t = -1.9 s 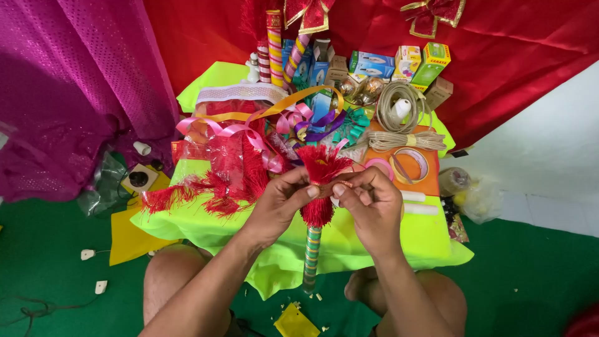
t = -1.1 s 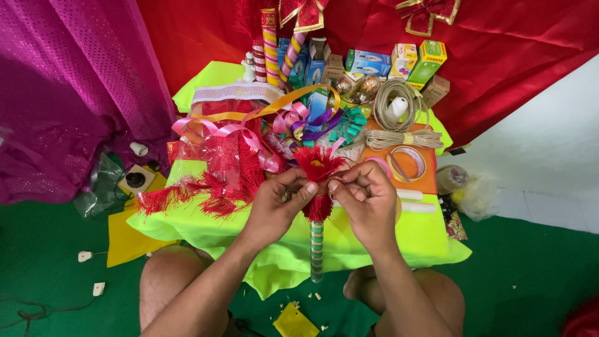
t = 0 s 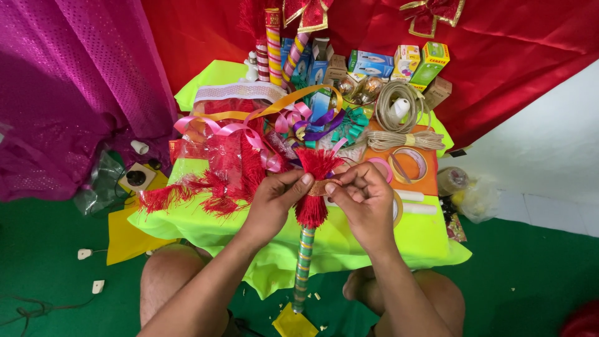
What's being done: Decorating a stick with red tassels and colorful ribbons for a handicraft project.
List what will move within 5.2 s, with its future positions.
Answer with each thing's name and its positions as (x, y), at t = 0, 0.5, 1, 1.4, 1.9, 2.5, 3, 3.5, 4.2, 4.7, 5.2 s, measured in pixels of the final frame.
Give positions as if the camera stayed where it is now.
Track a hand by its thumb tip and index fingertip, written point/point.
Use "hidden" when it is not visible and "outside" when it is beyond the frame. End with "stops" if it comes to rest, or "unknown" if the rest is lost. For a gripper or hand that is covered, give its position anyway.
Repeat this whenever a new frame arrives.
green striped stick with red tassel: (309, 228) (312, 229) (309, 231) (314, 228) (315, 222) (318, 214) (322, 218) (317, 216) (320, 217) (314, 218) (310, 215)
left hand: (307, 179)/(317, 192) (311, 181)/(326, 178) (307, 182)/(324, 177) (309, 185)/(324, 173) (315, 185)/(325, 185) (309, 191)/(320, 204) (319, 200)/(322, 217) (312, 185)/(311, 175) (323, 190)/(315, 177) (328, 191)/(321, 171) (324, 187)/(321, 164)
right hand: (328, 186)/(343, 181) (327, 187)/(340, 178) (330, 185)/(345, 178) (329, 185)/(343, 179) (329, 185)/(343, 178) (329, 198)/(343, 179) (336, 211)/(336, 186) (329, 201)/(332, 186) (325, 188)/(330, 181) (327, 178)/(332, 172) (328, 176)/(333, 170)

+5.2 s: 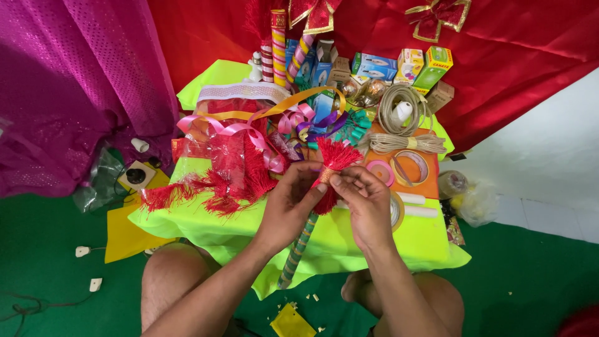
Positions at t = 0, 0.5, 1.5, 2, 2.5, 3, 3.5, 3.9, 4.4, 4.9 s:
green striped stick with red tassel: (313, 216) (300, 215) (298, 214) (299, 215) (299, 216) (303, 220) (305, 221) (305, 224) (305, 223) (310, 215)
left hand: (327, 189)/(324, 166) (319, 186)/(319, 169) (318, 186)/(314, 174) (319, 187)/(315, 174) (315, 185)/(311, 173) (316, 184)/(314, 172) (316, 184)/(317, 174) stops
right hand: (331, 178)/(336, 173) (326, 180)/(330, 175) (328, 178)/(333, 180) (330, 180)/(334, 183) (330, 181)/(335, 182) (330, 179)/(334, 181) (328, 180)/(333, 180) (325, 184)/(331, 181) (321, 183)/(325, 184) (323, 184)/(324, 185)

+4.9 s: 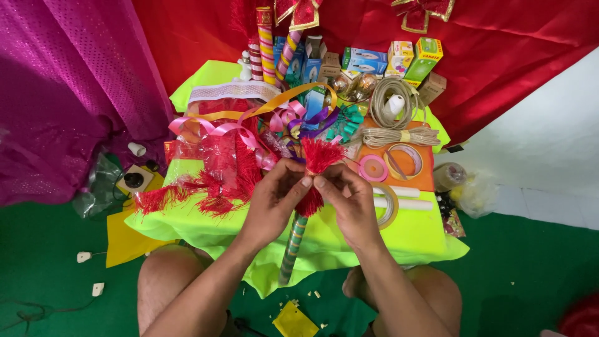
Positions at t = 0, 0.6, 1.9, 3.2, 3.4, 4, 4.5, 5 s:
green striped stick with red tassel: (303, 213) (322, 235) (321, 231) (321, 231) (310, 206) (313, 232) (311, 229) (309, 220)
left hand: (308, 183)/(309, 175) (318, 201)/(312, 194) (312, 203)/(308, 193) (307, 193)/(312, 192) (287, 174)/(295, 173) (299, 174)/(308, 175) (318, 197)/(311, 201) (320, 208)/(305, 201)
right hand: (315, 182)/(316, 183) (321, 195)/(325, 192) (319, 202)/(322, 192) (322, 193)/(326, 189) (330, 174)/(328, 183) (323, 181)/(322, 179) (324, 183)/(328, 171) (318, 208)/(326, 193)

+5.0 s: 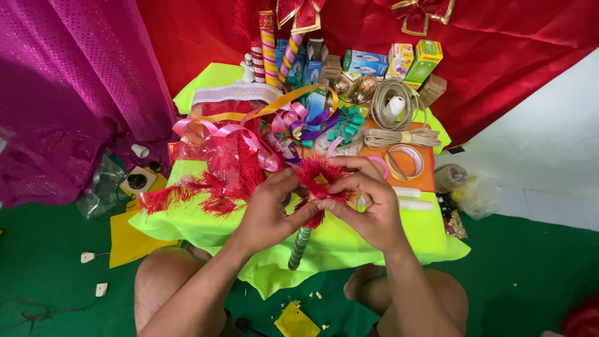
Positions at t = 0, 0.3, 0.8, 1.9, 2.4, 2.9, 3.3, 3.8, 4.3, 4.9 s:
green striped stick with red tassel: (310, 219) (315, 220) (316, 221) (318, 231) (319, 232) (322, 232) (323, 234) (321, 224) (316, 215) (320, 216)
left hand: (322, 207)/(306, 201) (330, 220)/(313, 210) (332, 224)/(314, 213) (322, 193)/(311, 197) (290, 163)/(307, 172) (295, 163)/(308, 168) (307, 169)/(315, 177) (299, 166)/(305, 176) (300, 171)/(301, 180) (294, 172)/(298, 179)
right hand: (319, 207)/(327, 192) (347, 198)/(324, 195) (372, 186)/(333, 194) (357, 174)/(339, 166) (334, 179)/(331, 170) (304, 219)/(313, 172) (331, 184)/(331, 175) (318, 192)/(318, 174) (324, 186)/(325, 177) (310, 216)/(305, 211)

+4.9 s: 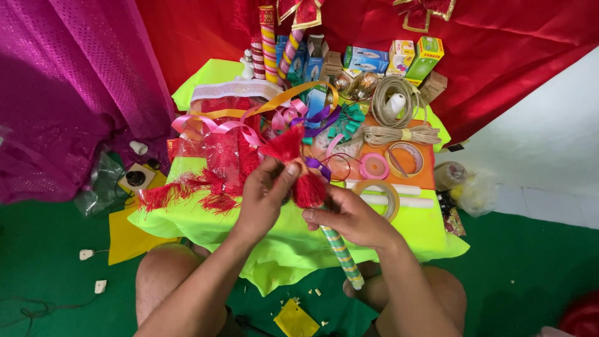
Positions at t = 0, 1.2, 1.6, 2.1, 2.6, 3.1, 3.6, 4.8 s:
green striped stick with red tassel: (321, 215) (307, 211) (311, 216) (311, 214) (309, 223) (310, 227) (306, 249) (300, 227)
yellowish clear tape roll: (375, 202) (375, 202) (375, 202) (375, 202) (364, 191) (356, 183) (359, 202) (327, 172)
small metal cutter blade: (395, 162) (396, 160) (389, 152) (391, 172) (388, 173) (379, 165) (384, 161) (357, 173)
left hand: (295, 171)/(299, 178) (313, 181)/(303, 187) (315, 179)/(309, 188) (315, 180)/(309, 186) (315, 182)/(312, 192) (318, 182)/(321, 190) (308, 222)/(323, 218) (286, 174)/(305, 172)
right hand: (311, 215)/(305, 211) (397, 165)/(400, 158) (390, 159)/(394, 147) (379, 179)/(376, 166) (371, 184)/(370, 166) (354, 187)/(365, 158) (374, 204)/(387, 164) (339, 191)/(349, 162)

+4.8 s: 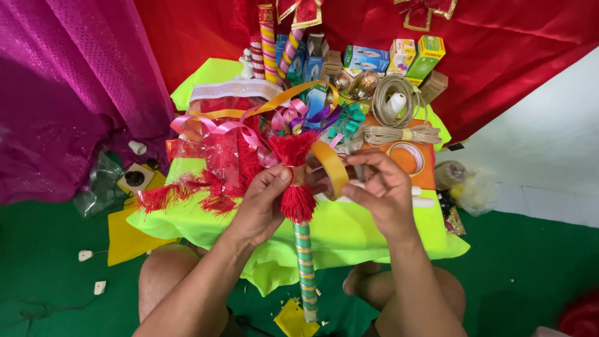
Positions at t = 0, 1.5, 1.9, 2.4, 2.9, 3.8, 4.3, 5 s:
green striped stick with red tassel: (301, 226) (309, 231) (306, 223) (302, 217) (313, 227) stops
yellowish clear tape roll: (328, 170) (345, 170) (334, 178) (326, 171) (346, 168) (342, 172) (341, 177) (339, 177)
small metal cutter blade: (358, 171) (364, 161) (348, 162) (348, 167) (363, 162) (361, 161) (355, 163) (357, 151)
left hand: (287, 173)/(305, 170) (313, 194)/(327, 190) (296, 183)/(310, 172) (290, 172)/(304, 168) (322, 208)/(329, 203) (323, 202)/(326, 204) (323, 200)/(326, 203) (319, 195)/(322, 198)
right hand: (340, 190)/(350, 161) (364, 170)/(365, 143) (354, 166)/(349, 146) (331, 188)/(341, 152) (364, 168)/(367, 148) (349, 171)/(356, 150) (352, 166)/(357, 156) (360, 161)/(358, 160)

